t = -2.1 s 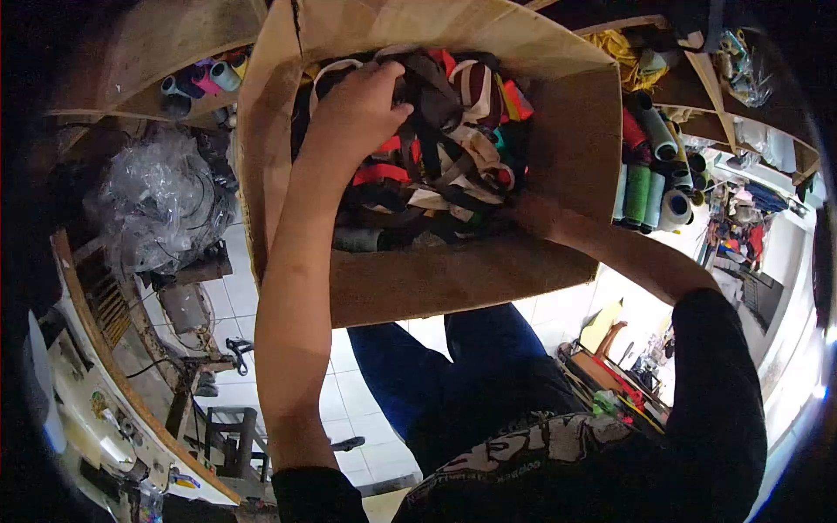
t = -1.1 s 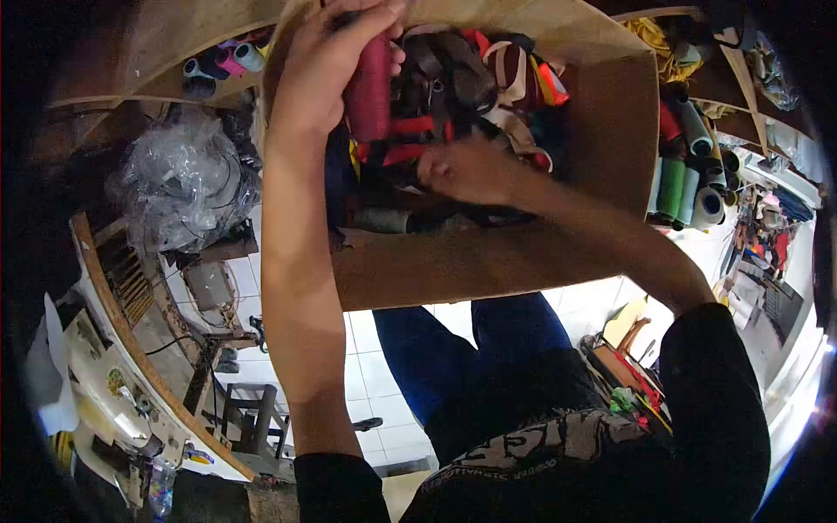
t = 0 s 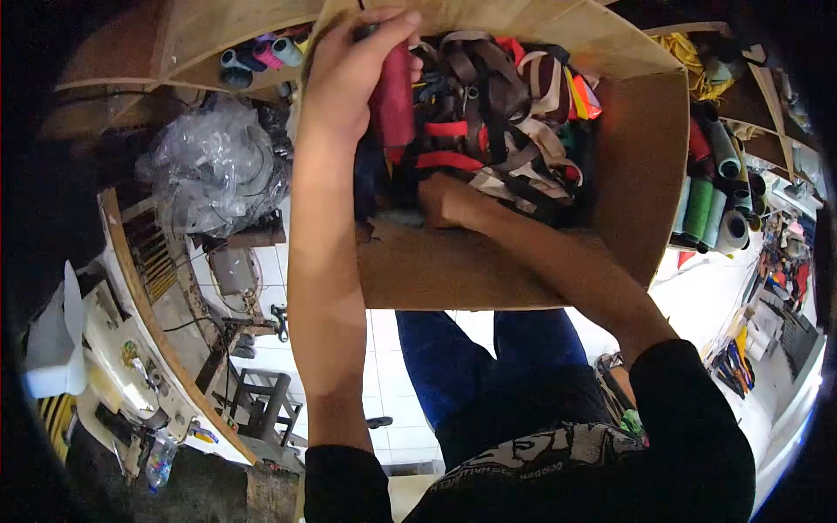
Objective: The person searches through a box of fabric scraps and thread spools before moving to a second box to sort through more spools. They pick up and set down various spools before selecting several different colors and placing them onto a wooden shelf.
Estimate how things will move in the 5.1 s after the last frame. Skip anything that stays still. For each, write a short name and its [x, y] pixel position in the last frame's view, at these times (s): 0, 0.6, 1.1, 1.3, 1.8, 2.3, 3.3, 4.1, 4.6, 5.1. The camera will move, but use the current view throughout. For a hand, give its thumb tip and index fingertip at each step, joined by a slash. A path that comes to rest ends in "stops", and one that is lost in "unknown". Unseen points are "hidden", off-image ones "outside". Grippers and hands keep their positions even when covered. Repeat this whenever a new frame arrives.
dark red thread spool: [394, 94] [389, 106] [403, 110] [401, 113] [401, 110] [395, 104] outside outside hidden hidden
pale blue thread spool: [400, 217] [425, 190] [534, 124] [518, 3] outside outside stops
left hand: [414, 19]/[408, 19] [415, 19]/[407, 22] [419, 26]/[412, 26] [423, 24]/[408, 25] [424, 24]/[409, 26] [421, 23]/[405, 23] outside outside outside [407, 5]/outside
right hand: [431, 211]/[431, 206] [454, 189]/[465, 180] [553, 188]/[500, 129] [528, 72]/[497, 19] outside outside outside outside outside outside

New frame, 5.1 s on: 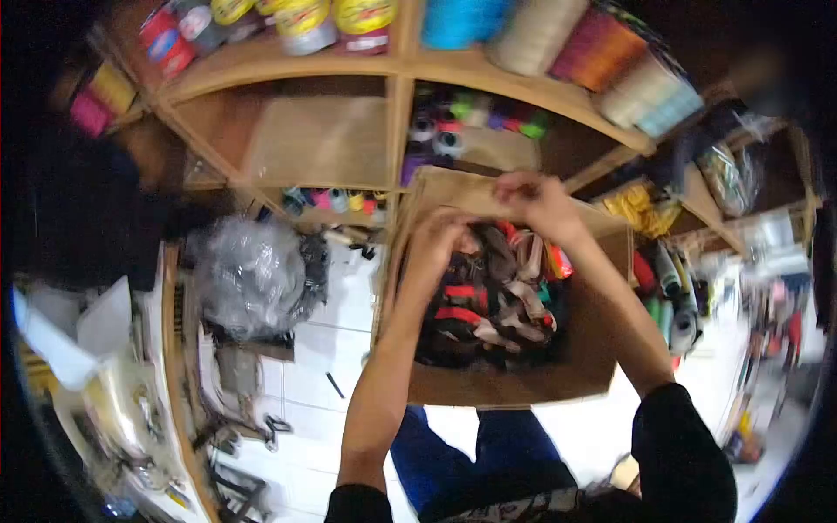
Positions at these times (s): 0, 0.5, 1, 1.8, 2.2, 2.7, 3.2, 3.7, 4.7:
large white thread spool: [684, 332] [684, 332] [676, 329] [668, 339] [664, 336] [666, 339] [567, 332] [489, 315] [489, 315]
pale green thread spool: [666, 273] [666, 273] [666, 273] [675, 269] [679, 275] [685, 289] [550, 364] hidden hidden
left hand: [460, 222]/[465, 214] [540, 312]/[541, 312] [679, 312]/[675, 309] [686, 279]/[669, 261] [687, 283]/[670, 267] [684, 297]/[674, 280] [537, 323]/[514, 308] [579, 253]/[564, 228] [635, 308]/[614, 287]
right hand: [501, 196]/[497, 185] [648, 403]/[654, 391] [687, 353]/[708, 329] [693, 361]/[714, 333] [694, 359]/[715, 333] [700, 360]/[720, 333] [684, 350]/[671, 318] [661, 294]/[677, 278] [674, 336]/[680, 330]

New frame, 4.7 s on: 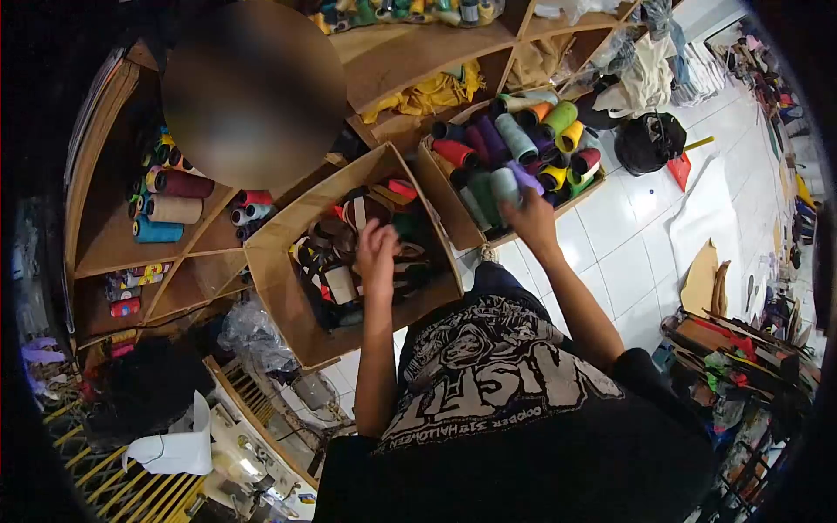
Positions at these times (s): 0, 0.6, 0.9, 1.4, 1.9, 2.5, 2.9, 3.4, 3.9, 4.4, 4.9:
pale grey-blue thread spool: [505, 187] [351, 259] [354, 258] [354, 258] [354, 258] hidden hidden hidden hidden hidden hidden
green thread spool: [485, 196] [486, 193] [390, 253] hidden hidden [382, 248] stops
pale aqua thread spool: [515, 137] [515, 137] [515, 137] [516, 142] [391, 244] [359, 262] stops
orange thread spool: [534, 114] [534, 114] [534, 114] [534, 114] [534, 114] [534, 114] [534, 114] [518, 88] [413, 262] stops
lime green thread spool: [558, 119] [558, 119] [558, 119] [558, 119] [558, 119] [558, 119] [548, 120] [549, 113] [403, 280] stops
golden yellow thread spool: [570, 136] [570, 136] [570, 136] [570, 136] [570, 136] [570, 136] [570, 136] [570, 136] [570, 136] [587, 132] [587, 102]
maroon thread spool: [586, 160] [586, 160] [586, 160] [586, 160] [586, 160] [586, 160] [586, 160] [586, 160] [586, 160] [591, 161] [611, 158]
left hand: [391, 232]/[378, 221] [360, 253]/[363, 254] [394, 236]/[383, 230] [400, 227]/[357, 220] [382, 233]/[385, 230] [391, 264]/[384, 262] [407, 264]/[385, 265] [408, 268]/[393, 267] [357, 291]/[345, 289] [590, 149]/[583, 125] [570, 130]/[559, 97]
right hand: [503, 203]/[522, 185] [477, 215]/[498, 198] [492, 193]/[514, 182] [518, 168]/[535, 143] [547, 171]/[558, 140] [565, 136]/[524, 107] [547, 125]/[517, 95] [539, 116]/[519, 79] [473, 190]/[469, 162] [595, 183]/[593, 154] [608, 168]/[622, 148]

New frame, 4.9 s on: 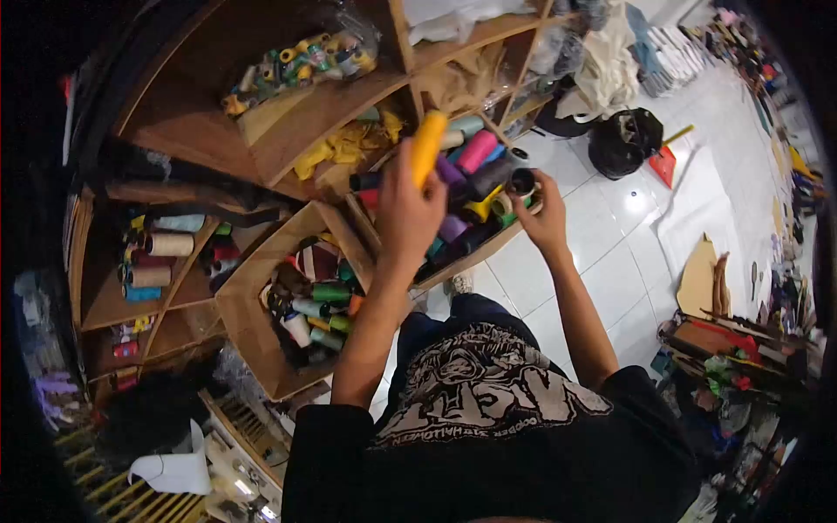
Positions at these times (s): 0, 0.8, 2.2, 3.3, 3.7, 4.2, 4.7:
golden yellow thread spool: [425, 148] [320, 350] stops
maroon thread spool: [523, 184] hidden [288, 334] [288, 334] hidden hidden hidden
dark purple thread spool: [404, 182] [404, 182] [365, 251] hidden hidden hidden hidden
deep purple thread spool: hidden [415, 183] [305, 315] hidden hidden hidden hidden
burgundy thread spool: hidden hidden [422, 192] [318, 301] [291, 316] [292, 310] [293, 305]
lavender thread spool: [451, 229] [451, 229] [451, 229] [427, 207] [419, 207] [300, 313] [303, 318]
teal thread spool: [419, 237] [419, 237] [419, 237] [419, 237] [419, 237] [416, 233] [348, 285]
left hand: [432, 176]/[413, 144] [298, 312]/[280, 302] [337, 260]/[350, 253] [294, 292]/[304, 284] [294, 305]/[302, 295] [281, 319]/[288, 317] [331, 286]/[347, 272]
right hand: [517, 198]/[532, 171] [413, 205]/[420, 168] [375, 246]/[387, 212] [412, 227]/[433, 194] [417, 227]/[433, 202] [424, 247]/[437, 225] [364, 294]/[379, 249]

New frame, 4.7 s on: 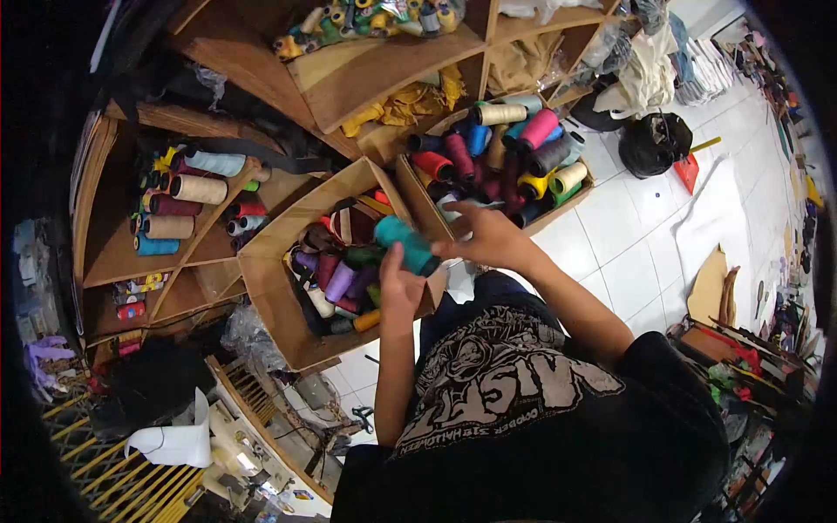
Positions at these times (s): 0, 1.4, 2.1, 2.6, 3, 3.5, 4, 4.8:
teal thread spool: [407, 246] [297, 262] stops
dark grey thread spool: [549, 154] [549, 154] [541, 156] [451, 220] [358, 250] hidden hidden hidden
pink thread spool: [538, 129] [538, 129] [538, 129] [538, 129] [535, 131] [442, 221] [318, 236] [318, 236]
cream thread spool: [568, 178] [568, 178] [568, 178] [568, 178] [568, 178] [568, 178] [573, 177] [391, 217]
bright yellow thread spool: [534, 184] [534, 184] [534, 184] [534, 184] [534, 184] [534, 184] [534, 184] [540, 167]
left hand: [391, 246]/[405, 233] [361, 264]/[370, 260] [367, 267]/[378, 273] [408, 239]/[430, 228] [339, 263]/[371, 259] [422, 225]/[433, 224] [385, 237]/[399, 233] [388, 246]/[411, 233]
right hand: [439, 254]/[451, 209] [511, 223]/[504, 201] [533, 169]/[551, 133] [503, 231]/[505, 178] [542, 145]/[528, 118] [513, 209]/[507, 168] [569, 182]/[575, 164] [523, 179]/[556, 157]

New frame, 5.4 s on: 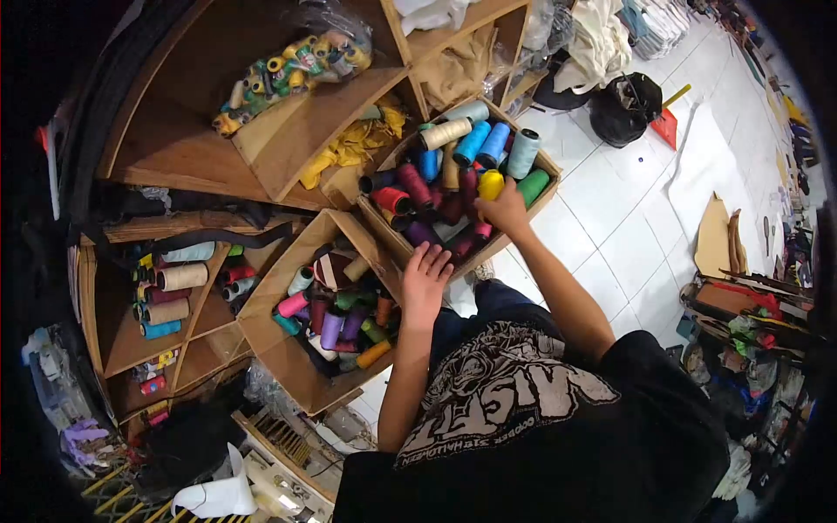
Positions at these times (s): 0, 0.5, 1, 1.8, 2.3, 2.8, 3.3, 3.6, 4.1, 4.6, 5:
bright yellow thread spool: [490, 186] [358, 280] [338, 292] stops
emerald green thread spool: [532, 187] [522, 191] [518, 195] [327, 309] [302, 298] stops
light grey thread spool: [523, 153] [523, 153] [523, 153] [524, 151] [480, 211] [322, 302] [330, 260] stops
blue thread spool: [493, 145] [493, 145] [493, 145] [493, 145] [493, 145] [497, 139] [434, 268] [353, 312] [365, 302] [376, 293] hidden
dark navy thread spool: hidden hidden hidden hidden hidden hidden [521, 179] [514, 181] [494, 203] [351, 324] hidden
turquoise thread spool: [471, 143] [471, 143] [471, 143] [471, 143] [471, 143] [471, 143] [471, 143] [471, 143] [471, 143] [471, 141] [488, 153]
left hand: [415, 251]/[428, 245] [336, 286]/[351, 267] [362, 264]/[376, 254] [314, 322]/[333, 310] [405, 260]/[440, 257] [322, 314]/[345, 299] [410, 248]/[425, 239] [330, 309]/[338, 302] [389, 269]/[404, 264] [315, 326]/[327, 320] [355, 278]/[357, 271]
right hand: [477, 202]/[511, 177] [523, 202]/[525, 170] [527, 200]/[515, 183] [519, 152]/[531, 124] [498, 220]/[512, 183] [490, 146]/[515, 145] [497, 207]/[494, 204] [519, 187]/[518, 170] [489, 223]/[488, 187] [469, 156]/[479, 171] [486, 159]/[481, 171]

